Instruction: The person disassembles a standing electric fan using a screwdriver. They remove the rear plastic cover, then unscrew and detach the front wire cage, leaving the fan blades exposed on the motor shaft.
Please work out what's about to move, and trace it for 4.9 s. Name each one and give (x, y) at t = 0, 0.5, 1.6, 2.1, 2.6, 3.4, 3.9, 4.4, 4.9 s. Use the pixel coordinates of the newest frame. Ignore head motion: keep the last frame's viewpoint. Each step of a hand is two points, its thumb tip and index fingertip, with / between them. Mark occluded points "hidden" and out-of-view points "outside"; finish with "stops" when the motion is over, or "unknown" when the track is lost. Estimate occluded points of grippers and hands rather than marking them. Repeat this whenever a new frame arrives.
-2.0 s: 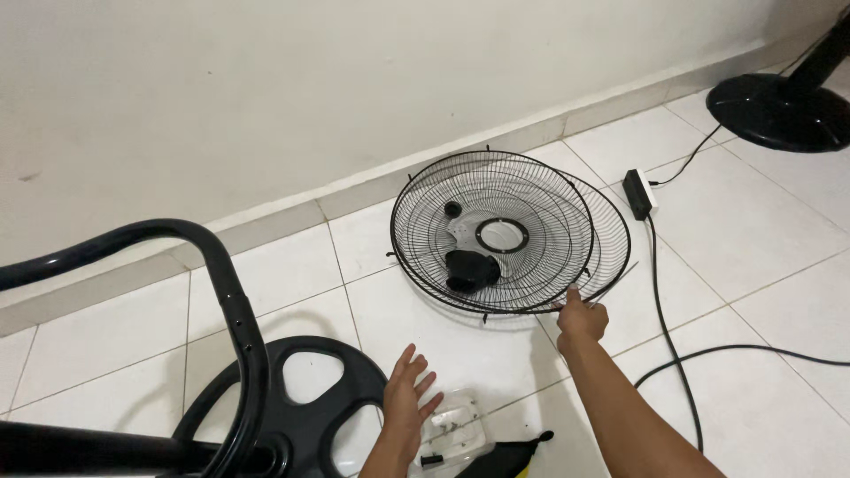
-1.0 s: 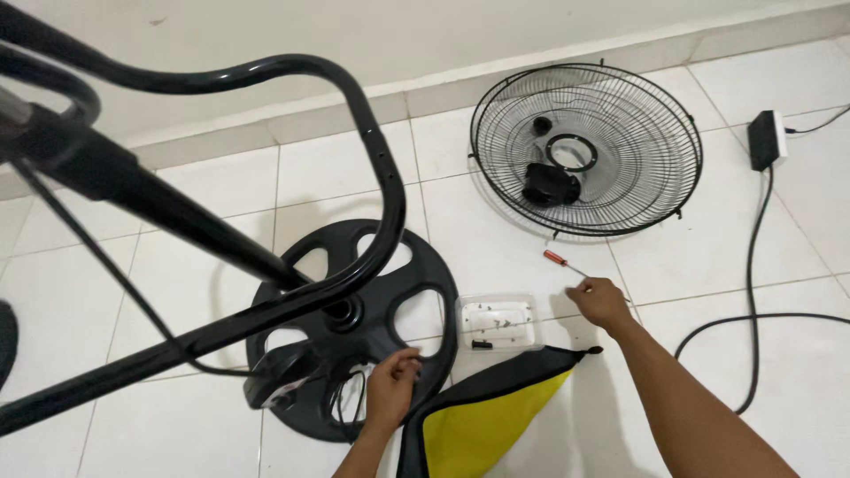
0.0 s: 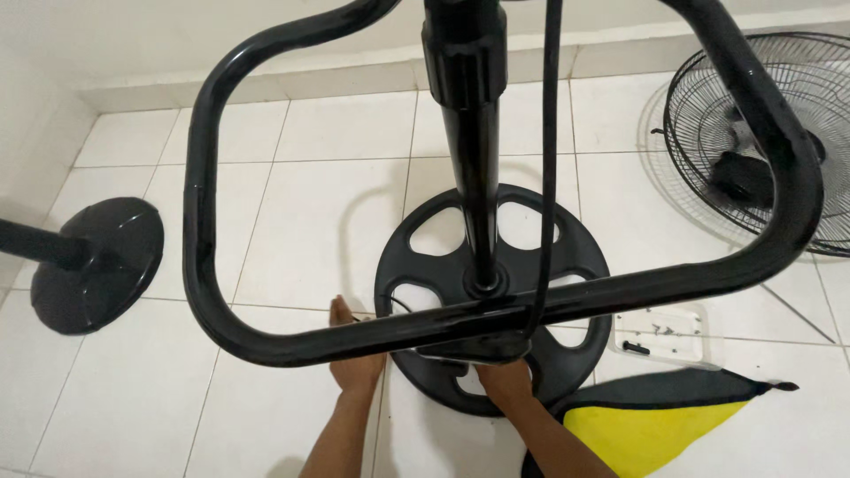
orange-handled screwdriver: (790, 308) (790, 308) (790, 308) (790, 308) (751, 298) outside outside hidden outside
black standing fan with bare motor and loop handle: (473, 146) (473, 146) (473, 146) (473, 146) (473, 146) (473, 146) (473, 146) (473, 146) (436, 88)
left hand: (371, 320)/(337, 300) (408, 355)/(412, 352) (695, 202)/(670, 203) (605, 260)/(591, 258) (572, 258)/(559, 249) (743, 328)/(705, 250) (211, 209)/(175, 114) unknown
right hand: (478, 358)/(476, 350) (518, 346)/(523, 341) outside (730, 309)/(744, 297) (743, 339)/(755, 331) outside outside/(783, 140) unknown

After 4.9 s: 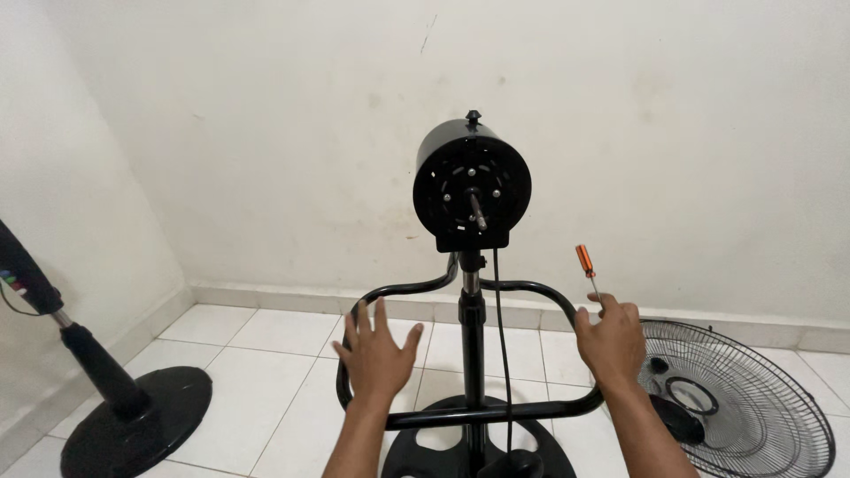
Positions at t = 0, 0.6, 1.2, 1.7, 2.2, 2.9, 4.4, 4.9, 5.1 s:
orange-handled screwdriver: (592, 281) (591, 310) (639, 227) (645, 248) (586, 196) (539, 178) (532, 129) (530, 128) (535, 120)
black standing fan with bare motor and loop handle: (471, 308) (484, 310) (473, 319) (473, 319) (473, 319) (469, 337) (474, 336) stops
left hand: (420, 327)/(378, 301) (358, 380)/(339, 332) (449, 290)/(409, 248) (476, 280)/(429, 220) (408, 152)/(390, 171) (429, 173)/(455, 190) (471, 208)/(459, 187) (475, 209)/(459, 188) (469, 199)/(473, 178)
right hand: (577, 306)/(591, 293) (586, 333)/(592, 323) (627, 235)/(622, 229) (649, 240)/(635, 224) (550, 177)/(547, 183) (496, 202)/(494, 182) (492, 209)/(512, 184) (497, 209)/(516, 185) (507, 187)/(502, 170)

